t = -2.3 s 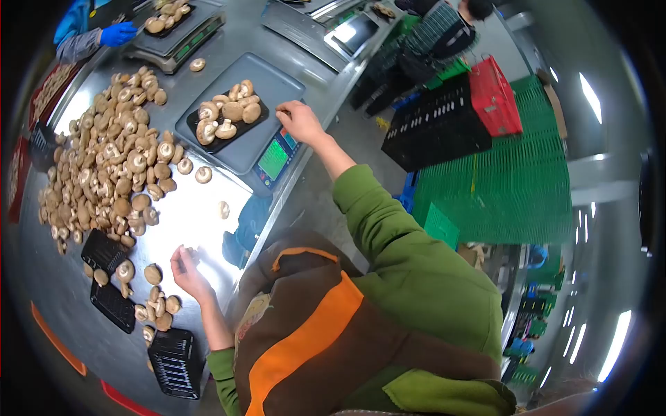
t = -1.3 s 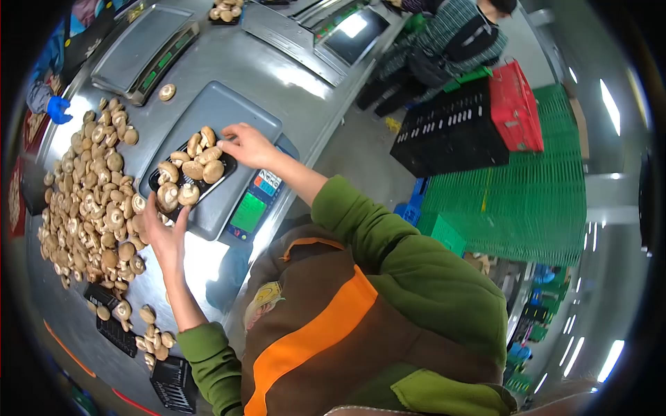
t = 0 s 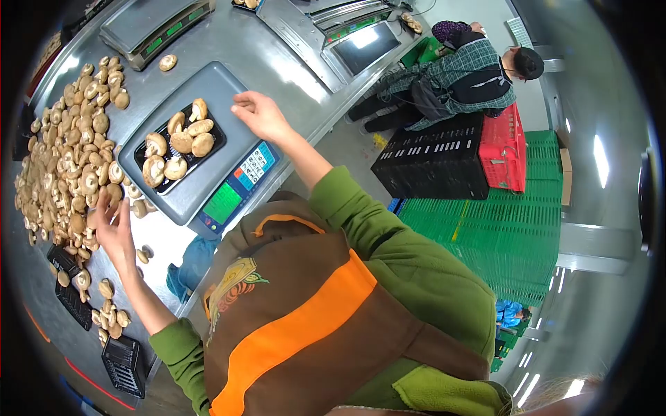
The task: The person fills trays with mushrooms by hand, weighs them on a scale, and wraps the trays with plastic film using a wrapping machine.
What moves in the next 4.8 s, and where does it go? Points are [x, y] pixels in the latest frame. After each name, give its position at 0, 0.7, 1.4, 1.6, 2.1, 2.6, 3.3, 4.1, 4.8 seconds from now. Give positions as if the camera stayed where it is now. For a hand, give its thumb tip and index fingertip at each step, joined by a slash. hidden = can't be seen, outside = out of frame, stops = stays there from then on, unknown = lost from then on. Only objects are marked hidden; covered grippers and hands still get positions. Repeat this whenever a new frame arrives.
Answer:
black tray of mushrooms: [180, 147] [181, 150] [300, 95] [312, 104] stops
black plastic tray: [62, 261] [62, 261] [62, 261] [62, 261] [62, 261] [62, 261] [76, 250] [176, 284] [126, 273]
left hand: [122, 201]/[104, 192] [153, 180]/[140, 160] [280, 126]/[274, 100] [302, 125]/[296, 105] [301, 164]/[299, 149] [150, 299]/[143, 290] [108, 322]/[92, 316] [100, 317]/[94, 307] [74, 280]/[86, 273]
right hand: [235, 109]/[238, 100] [193, 114]/[193, 109] [322, 69]/[319, 72] [331, 83]/[328, 85] [335, 90]/[335, 89] [97, 245]/[98, 238] [77, 231]/[81, 226] [178, 259]/[185, 259] [124, 246]/[127, 243]

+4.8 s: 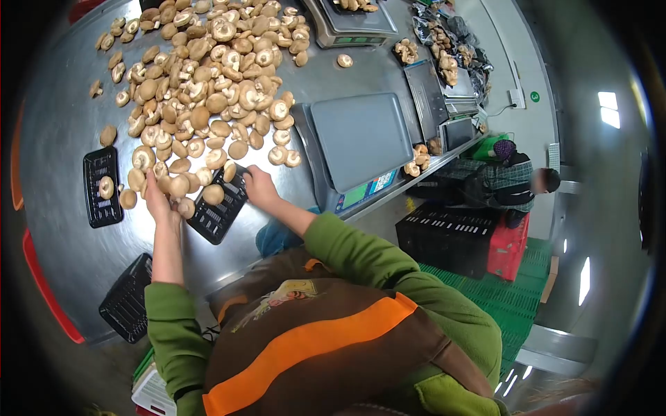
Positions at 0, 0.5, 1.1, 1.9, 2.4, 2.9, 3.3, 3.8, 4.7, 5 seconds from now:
black plastic tray: [219, 202] [205, 183] [284, 143] [350, 126] [350, 126] [350, 126] [364, 118] stops
left hand: [150, 168]/[159, 172] [190, 165]/[177, 163] [285, 176]/[271, 183] [303, 87]/[305, 93] [298, 137]/[284, 132] [342, 151]/[341, 132] [376, 134]/[380, 127] [345, 146]/[349, 129] [367, 128]/[347, 103] [368, 134]/[350, 98]
right hand: [245, 175]/[246, 175] [225, 147]/[223, 144] [320, 137]/[313, 131] [399, 151]/[399, 148] [413, 142]/[412, 140] [412, 130]/[409, 127] [397, 124]/[394, 121] [396, 101]/[397, 95] [392, 105]/[388, 98] [387, 107]/[381, 108]

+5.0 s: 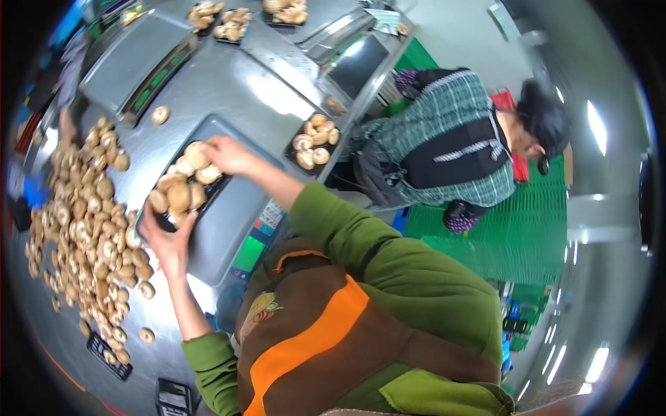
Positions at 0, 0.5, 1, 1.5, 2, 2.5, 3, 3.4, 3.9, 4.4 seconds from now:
black plastic tray: [188, 184] [264, 85] [282, 114] stops
black plastic tray: [109, 356] [109, 356] [109, 356] [109, 356] [109, 356] [109, 355] [135, 366] [214, 337] [190, 325] [157, 281]
left hand: [190, 216]/[146, 202] [257, 103]/[227, 92] [280, 105]/[272, 115] [97, 218]/[98, 209] outside [113, 370]/[112, 371] [127, 386]/[124, 384] [134, 361]/[107, 351] [142, 344]/[119, 337] [89, 304]/[101, 291]
right hand: [203, 147]/[208, 146] [278, 59]/[276, 62] [293, 92]/[293, 94] [220, 250]/[210, 240] [226, 318]/[219, 309] [170, 364]/[165, 356] [130, 344]/[129, 331] [209, 320]/[218, 315] [193, 305]/[203, 302] [152, 256]/[159, 249]

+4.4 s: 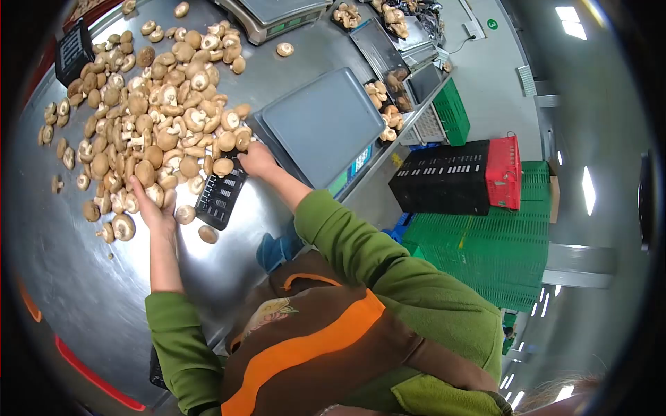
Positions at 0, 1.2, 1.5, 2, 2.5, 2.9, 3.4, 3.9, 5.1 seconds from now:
black plastic tray: [224, 187] [253, 158] [306, 119] [318, 111] stops
round pale mushroom: hidden hidden hidden hidden hidden hidden [370, 98] [347, 107] [347, 107]
left hand: [134, 178]/[149, 175] [228, 151]/[213, 138] [296, 97]/[288, 93] [229, 121]/[214, 122] [341, 107]/[322, 91] [347, 110]/[335, 96] [379, 100]/[367, 87] [302, 127]/[283, 117] [348, 130]/[349, 120]
right hand: [238, 157]/[245, 155] [296, 134]/[289, 130] [344, 101]/[337, 100] [380, 103]/[377, 102] [374, 91]/[370, 90] [377, 106]/[373, 104] [388, 104]/[380, 86] [378, 89]/[373, 83] [373, 88]/[369, 85]

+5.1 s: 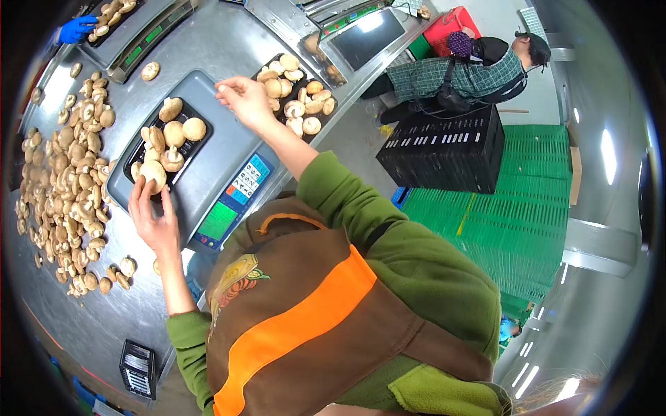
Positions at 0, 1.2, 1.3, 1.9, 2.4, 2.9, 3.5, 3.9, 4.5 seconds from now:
black plastic tray: [169, 147] [169, 147] [169, 147] [169, 147] [169, 147] [169, 147] [169, 147] [165, 131] [230, 41]
round pale mushroom: [194, 129] [194, 129] [194, 129] [194, 129] [194, 129] [194, 129] [194, 129] [197, 115] [257, 39]
large pale mushroom: [152, 176] [154, 182] [154, 182] [154, 182] [154, 182] [154, 182] [154, 182] [149, 160] [216, 53]
small brown mushroom: hidden [104, 287] [104, 287] [104, 287] [101, 291] [89, 232] hidden hidden hidden
left hand: [161, 190]/[149, 182] [112, 213]/[97, 212] [115, 208]/[99, 207] [73, 287]/[70, 291] [109, 283]/[109, 287] [104, 229]/[90, 229] [115, 180]/[110, 174] [130, 168]/[127, 161] [194, 47]/[199, 52]
right hand: [219, 90]/[217, 87] [241, 90]/[239, 86] [238, 93]/[236, 89] [242, 89]/[240, 87] [239, 95]/[237, 92] [231, 99]/[230, 93] [222, 106]/[221, 100] [202, 99]/[202, 93] [255, 24]/[264, 30]

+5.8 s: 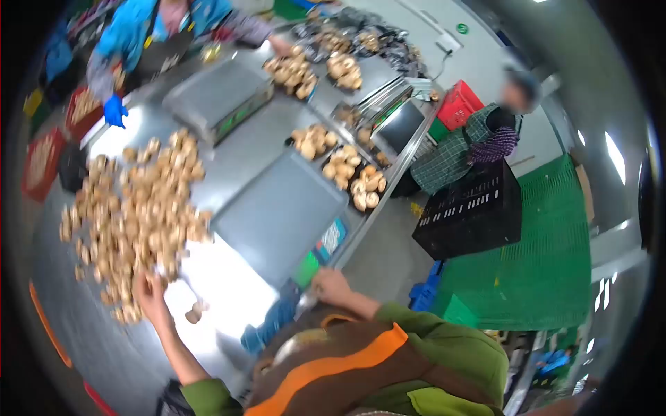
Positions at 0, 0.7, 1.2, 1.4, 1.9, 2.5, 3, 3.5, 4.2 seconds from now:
black plastic tray: hidden hidden hidden hidden hidden [170, 408] [161, 392] [226, 363] [228, 312]
black plastic tray: hidden hidden hidden hidden hidden hidden hidden [199, 344] [169, 346]
left hand: [154, 276]/[146, 269] [157, 352]/[150, 344] [197, 347]/[184, 338] [201, 346]/[191, 339] [200, 343]/[191, 336] [197, 344]/[190, 336] [195, 347]/[190, 338] [168, 343]/[160, 335] [196, 323]/[183, 312]
right hand: [312, 291]/[317, 286] [278, 322]/[280, 316] [207, 354]/[212, 348] [165, 392]/[169, 382] [174, 393]/[174, 383] [175, 386]/[175, 377] [161, 374]/[167, 366] [228, 339]/[234, 331] [227, 291]/[240, 282]

